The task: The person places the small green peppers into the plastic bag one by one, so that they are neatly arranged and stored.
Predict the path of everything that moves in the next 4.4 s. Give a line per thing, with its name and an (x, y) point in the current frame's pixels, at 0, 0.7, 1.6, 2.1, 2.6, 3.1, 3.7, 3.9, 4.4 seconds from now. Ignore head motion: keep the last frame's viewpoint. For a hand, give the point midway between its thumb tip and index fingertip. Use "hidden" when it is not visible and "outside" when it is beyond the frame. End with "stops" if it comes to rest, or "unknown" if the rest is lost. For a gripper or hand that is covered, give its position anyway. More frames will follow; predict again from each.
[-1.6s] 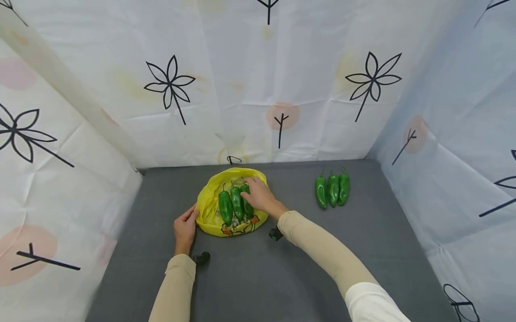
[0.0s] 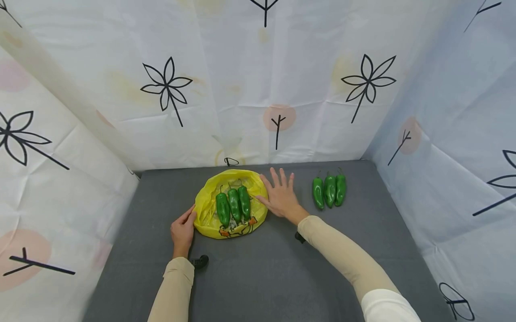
green pepper: (318, 193) (318, 193) (318, 193) hidden hidden hidden (309, 191) (308, 190) (303, 192)

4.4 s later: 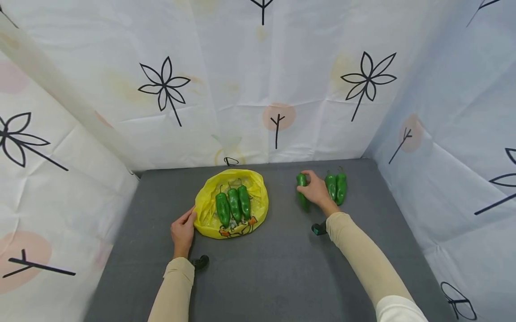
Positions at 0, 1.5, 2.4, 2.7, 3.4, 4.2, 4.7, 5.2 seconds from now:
green pepper: (303, 191) (268, 184) (249, 190) (249, 195) stops
right hand: (299, 179) (268, 172) (246, 180) (246, 183) (243, 187) (243, 189) (241, 184) (247, 181)

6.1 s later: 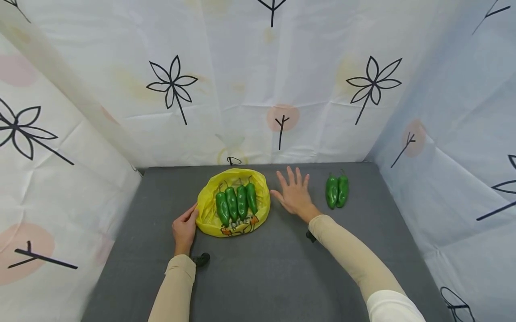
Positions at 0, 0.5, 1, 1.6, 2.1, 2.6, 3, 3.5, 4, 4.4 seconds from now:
green pepper: (332, 191) (332, 191) (332, 191) hidden hidden (331, 189) (322, 190) (317, 194) (310, 198) (302, 196)

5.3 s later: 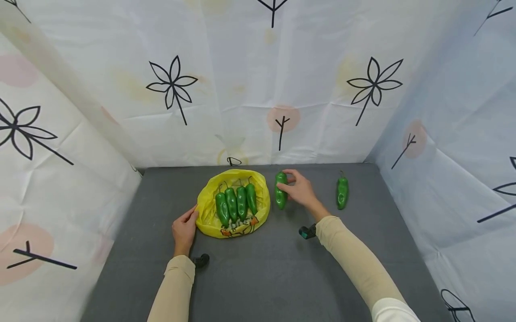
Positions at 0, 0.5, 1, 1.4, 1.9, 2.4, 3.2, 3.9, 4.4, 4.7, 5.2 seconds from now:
green pepper: (281, 190) (267, 190) (255, 193) (246, 195) (237, 198) (233, 200) stops
right hand: (279, 178) (264, 178) (251, 181) (242, 183) (233, 185) (229, 187) (230, 189) (235, 183) (242, 180) (247, 179) (258, 178)

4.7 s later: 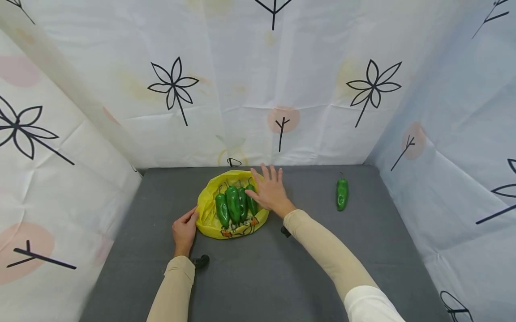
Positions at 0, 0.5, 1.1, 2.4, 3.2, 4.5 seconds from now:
right hand: (247, 179) (258, 178) (269, 178) (301, 185) (319, 188) (341, 186)

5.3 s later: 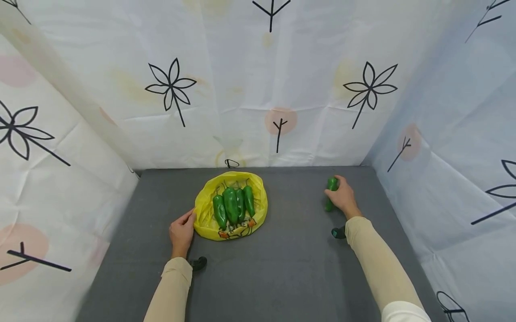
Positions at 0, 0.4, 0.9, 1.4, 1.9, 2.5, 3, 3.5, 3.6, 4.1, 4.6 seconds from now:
green pepper: (331, 192) (321, 188) (307, 184) (295, 180) (282, 180) (264, 184) (250, 192) (243, 195) (241, 197) stops
right hand: (333, 182) (322, 178) (307, 172) (296, 169) (283, 170) (263, 174) (250, 178) (242, 184) stops

